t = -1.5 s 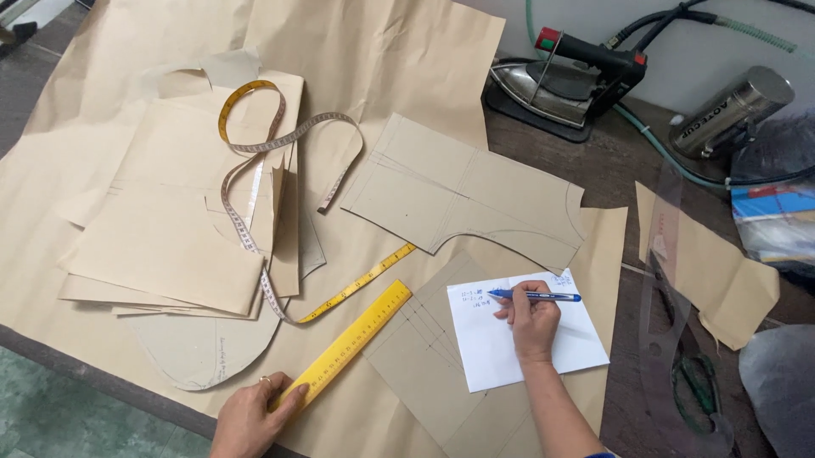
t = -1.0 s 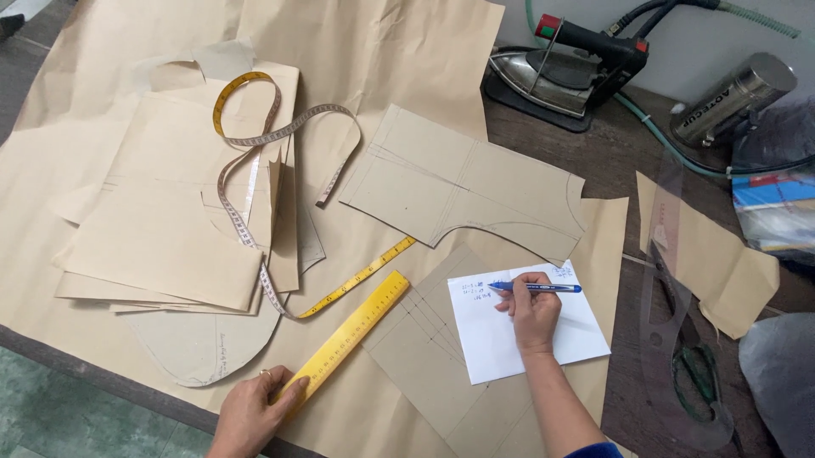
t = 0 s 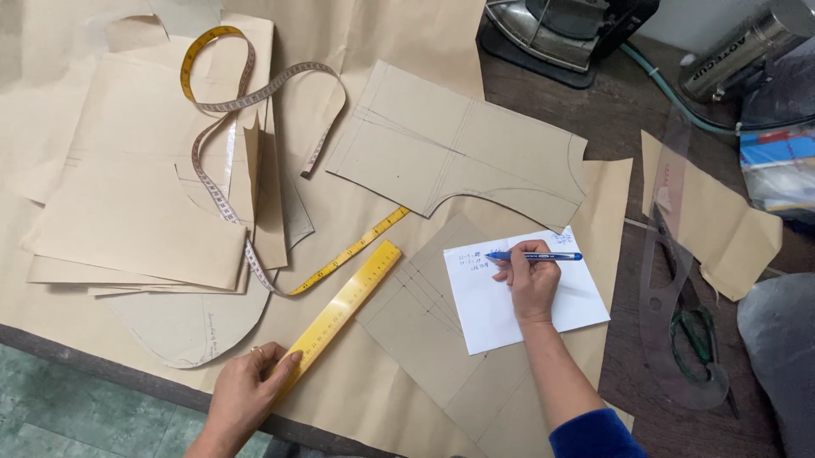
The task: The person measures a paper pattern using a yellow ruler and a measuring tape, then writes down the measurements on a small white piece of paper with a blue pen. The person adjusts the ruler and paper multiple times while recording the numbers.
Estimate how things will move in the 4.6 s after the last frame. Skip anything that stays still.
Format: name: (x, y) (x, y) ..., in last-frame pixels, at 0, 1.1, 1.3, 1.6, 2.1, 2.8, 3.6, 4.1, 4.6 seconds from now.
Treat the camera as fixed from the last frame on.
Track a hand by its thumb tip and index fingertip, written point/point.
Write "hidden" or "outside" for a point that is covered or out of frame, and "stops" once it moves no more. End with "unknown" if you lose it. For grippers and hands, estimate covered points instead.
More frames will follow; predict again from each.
yellow ruler: (331, 321) (338, 330) (337, 331) (337, 333) (339, 331) (389, 321) stops
blue pen: (534, 256) (535, 256) (535, 257) (535, 258) (542, 258) (553, 255) (553, 255) (555, 254) (559, 271)
left hand: (296, 355)/(289, 376) (301, 365)/(295, 377) (300, 366)/(290, 384) (299, 364)/(291, 385) (301, 364)/(297, 383) (346, 355)/(330, 366) (348, 354)/(337, 357) stops
right hand: (514, 249)/(513, 254) (515, 249)/(514, 254) (515, 249)/(514, 254) (516, 250)/(515, 255) (523, 248)/(521, 254) (540, 242)/(534, 249) (539, 244)/(533, 249) (541, 241)/(535, 247) (540, 259)/(538, 256)

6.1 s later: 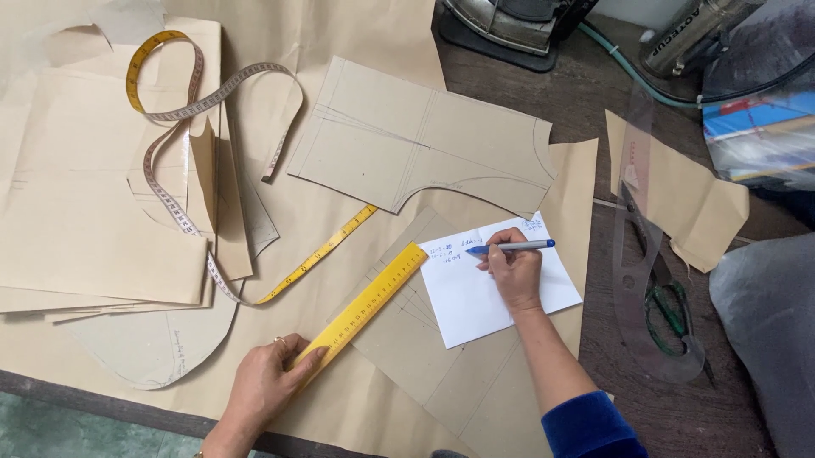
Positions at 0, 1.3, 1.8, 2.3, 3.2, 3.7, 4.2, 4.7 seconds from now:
blue pen: (511, 247) (514, 246) (517, 246) (519, 245) (526, 246) (529, 246) stops
right hand: (494, 248)/(490, 246) (498, 245)/(495, 247) (499, 245)/(496, 246) (504, 242)/(501, 244) (511, 244)/(505, 245) (513, 244)/(509, 245) stops

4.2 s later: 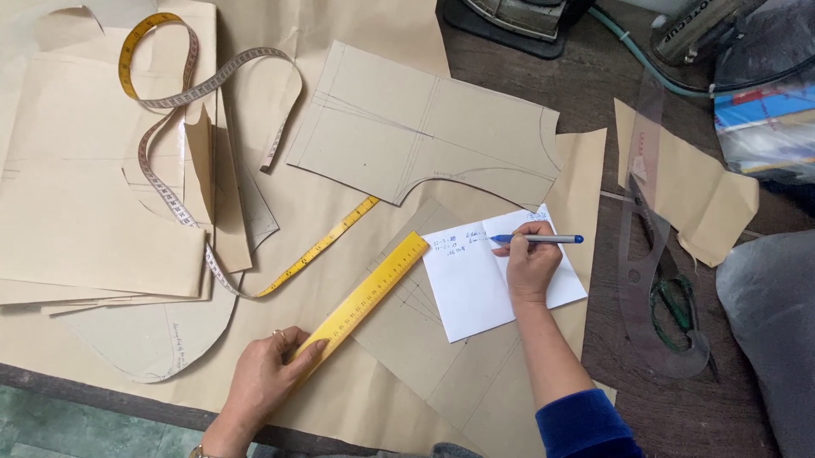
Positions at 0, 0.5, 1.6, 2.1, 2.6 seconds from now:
blue pen: (536, 238) (540, 239) (490, 265) stops
right hand: (520, 237)/(515, 238) (525, 238)/(519, 238) (472, 258)/(472, 256) stops

